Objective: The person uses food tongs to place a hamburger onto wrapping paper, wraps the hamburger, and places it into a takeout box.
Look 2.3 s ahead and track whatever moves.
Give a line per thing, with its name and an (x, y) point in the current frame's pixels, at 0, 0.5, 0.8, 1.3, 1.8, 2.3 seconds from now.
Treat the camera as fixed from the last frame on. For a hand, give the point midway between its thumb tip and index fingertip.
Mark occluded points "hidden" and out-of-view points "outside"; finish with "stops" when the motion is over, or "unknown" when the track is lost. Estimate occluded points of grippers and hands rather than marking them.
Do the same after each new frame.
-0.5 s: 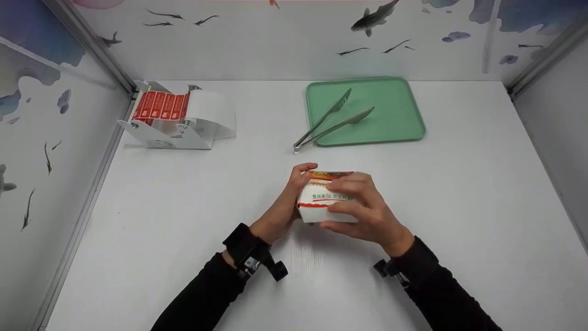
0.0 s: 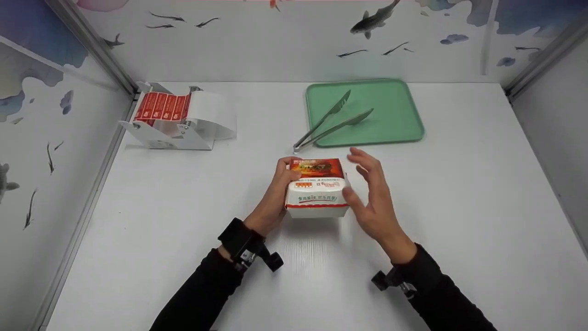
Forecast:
red and white burger takeout box: (317, 188) (329, 179) (335, 172) (320, 167) (318, 171) (318, 177)
left hand: (304, 169) (310, 163) (317, 172) (303, 170) (304, 174) (304, 183)
right hand: (345, 173) (354, 163) (359, 159) (346, 162) (343, 170) (340, 175)

